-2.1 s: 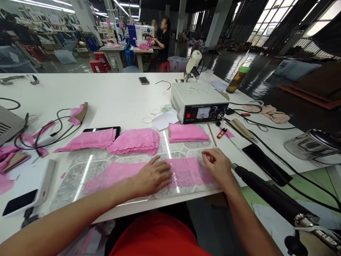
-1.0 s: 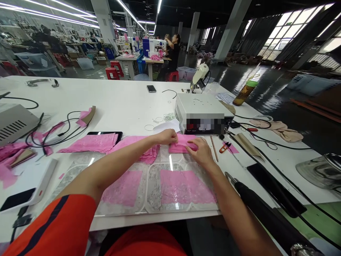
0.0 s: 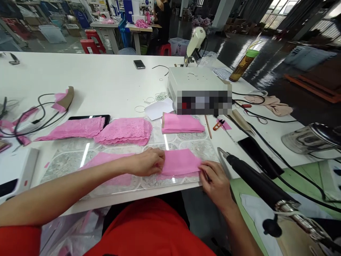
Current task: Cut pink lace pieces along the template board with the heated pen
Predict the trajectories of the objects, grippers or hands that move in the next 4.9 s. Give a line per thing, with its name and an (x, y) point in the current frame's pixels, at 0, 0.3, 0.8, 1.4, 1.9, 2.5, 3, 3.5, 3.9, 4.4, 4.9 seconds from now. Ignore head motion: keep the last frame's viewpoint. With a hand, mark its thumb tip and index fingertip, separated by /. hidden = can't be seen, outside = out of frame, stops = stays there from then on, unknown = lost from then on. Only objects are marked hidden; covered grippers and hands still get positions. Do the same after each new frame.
pink fabric piece: (180, 164) (183, 163) (175, 157) (173, 156) (179, 160) (186, 166) stops
pink fabric piece: (180, 162) (185, 162) (178, 156) (178, 155) (180, 168) (110, 171) (96, 179) (101, 175) (102, 179) (96, 179) (101, 176)
left hand: (159, 170)/(157, 174) (165, 169)/(162, 173) (204, 177)/(200, 168) (199, 167)/(200, 171) (193, 151)/(191, 154) (105, 155)/(103, 159) (82, 189)/(83, 190) (89, 185)/(98, 176) (89, 187)/(98, 177) (83, 185)/(95, 173) (84, 185)/(96, 174)
right hand: (203, 171)/(198, 167) (209, 171)/(205, 168) (212, 172)/(207, 168) (214, 173)/(211, 168) (189, 173)/(192, 172) (139, 170)/(135, 171) (126, 180)/(116, 184) (131, 176)/(125, 177) (127, 173)/(126, 167) (137, 170)/(133, 170) (133, 163)/(134, 163)

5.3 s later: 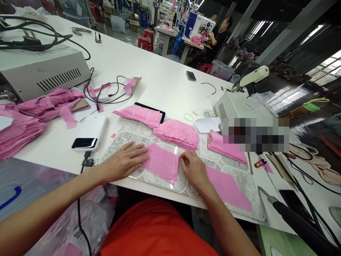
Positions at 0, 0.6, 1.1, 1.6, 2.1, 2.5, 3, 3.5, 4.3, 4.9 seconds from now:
black heated cutting pen: (303, 228) (303, 228) (303, 228) (303, 228) (303, 228) (303, 228) (303, 228) (333, 245) outside outside
pink fabric piece: (161, 162) (160, 163) (167, 163) (170, 162) (171, 163) (172, 163) (183, 157) stops
left hand: (140, 163)/(151, 159) (137, 162)/(146, 158) (145, 165)/(155, 158) (147, 168)/(158, 161) (147, 167)/(158, 161) (148, 167)/(158, 161) (160, 164)/(173, 161) (223, 191)/(233, 191) (233, 196)/(245, 197) (228, 194)/(240, 196)
right hand: (184, 159)/(181, 159) (180, 161)/(178, 162) (189, 164)/(186, 162) (186, 179)/(182, 178) (186, 180)/(182, 180) (189, 181)/(183, 181) (231, 203)/(227, 201) unknown

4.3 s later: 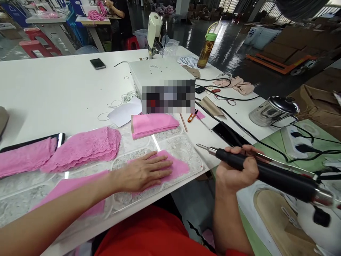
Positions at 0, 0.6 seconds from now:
black heated cutting pen: (266, 174) (274, 189)
right hand: (244, 158)/(249, 151) (255, 182)/(251, 168)

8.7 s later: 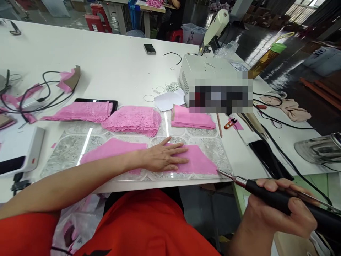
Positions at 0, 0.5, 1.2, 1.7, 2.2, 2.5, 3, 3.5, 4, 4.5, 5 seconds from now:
black heated cutting pen: (296, 208) (282, 203) (259, 193) (231, 188) (225, 185) (223, 184) (201, 187) (184, 186) (180, 185) (178, 185) (177, 184)
left hand: (178, 169)/(189, 161) (178, 166)/(187, 158) (178, 164)/(187, 158) (178, 165)/(186, 158) (178, 166)/(186, 159) (178, 165)/(187, 159) (132, 171)/(144, 170) (123, 182)/(137, 177) stops

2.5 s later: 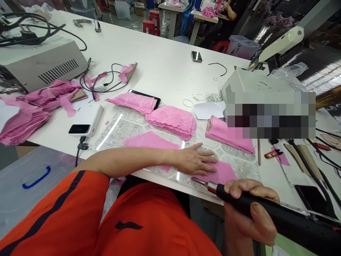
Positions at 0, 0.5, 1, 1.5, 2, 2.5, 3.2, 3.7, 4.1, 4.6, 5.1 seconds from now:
black heated cutting pen: (280, 218) (255, 210) (236, 200) (233, 198) (232, 197) (231, 196) (201, 173) (233, 175) (232, 172) (218, 164) (180, 155)
left hand: (207, 175)/(216, 172) (168, 164)/(176, 168) (155, 171)/(166, 171) (155, 170)/(165, 173) (155, 170)/(164, 172) (155, 171)/(164, 171) (120, 145)/(140, 145) (145, 149)/(154, 147) (148, 150)/(158, 146) (136, 140)/(149, 143) (116, 140)/(133, 141)
right hand: (254, 206)/(255, 195) (234, 202)/(234, 188) (215, 191)/(215, 176) (212, 188)/(211, 175) (210, 187)/(210, 175) (209, 185)/(210, 176) (191, 170)/(191, 159) (212, 163)/(214, 153) (210, 159)/(214, 150) (208, 161)/(213, 150) (171, 152)/(172, 140)

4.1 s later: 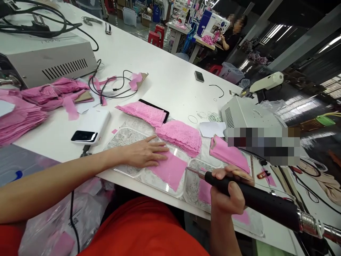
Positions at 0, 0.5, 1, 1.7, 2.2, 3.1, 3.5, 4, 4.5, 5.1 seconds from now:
black heated cutting pen: (256, 200) (240, 190) (209, 180) (177, 168) (173, 163) (176, 156) (174, 155) (214, 153) (207, 150) (216, 153)
left hand: (158, 165)/(168, 161) (145, 152)/(159, 157) (124, 150)/(141, 153) (122, 152)/(138, 157) (122, 152)/(138, 157) (120, 152)/(136, 156) (119, 151)/(135, 156) (144, 157)/(153, 156) (151, 158)/(158, 156) (151, 158)/(158, 156)
right hand: (230, 183)/(235, 175) (228, 185)/(234, 175) (196, 174)/(198, 163) (158, 158)/(161, 150) (154, 155)/(157, 147) (158, 147)/(162, 144) (154, 147)/(159, 146) (195, 143)/(199, 139) (187, 140)/(192, 137) (196, 142)/(201, 138)

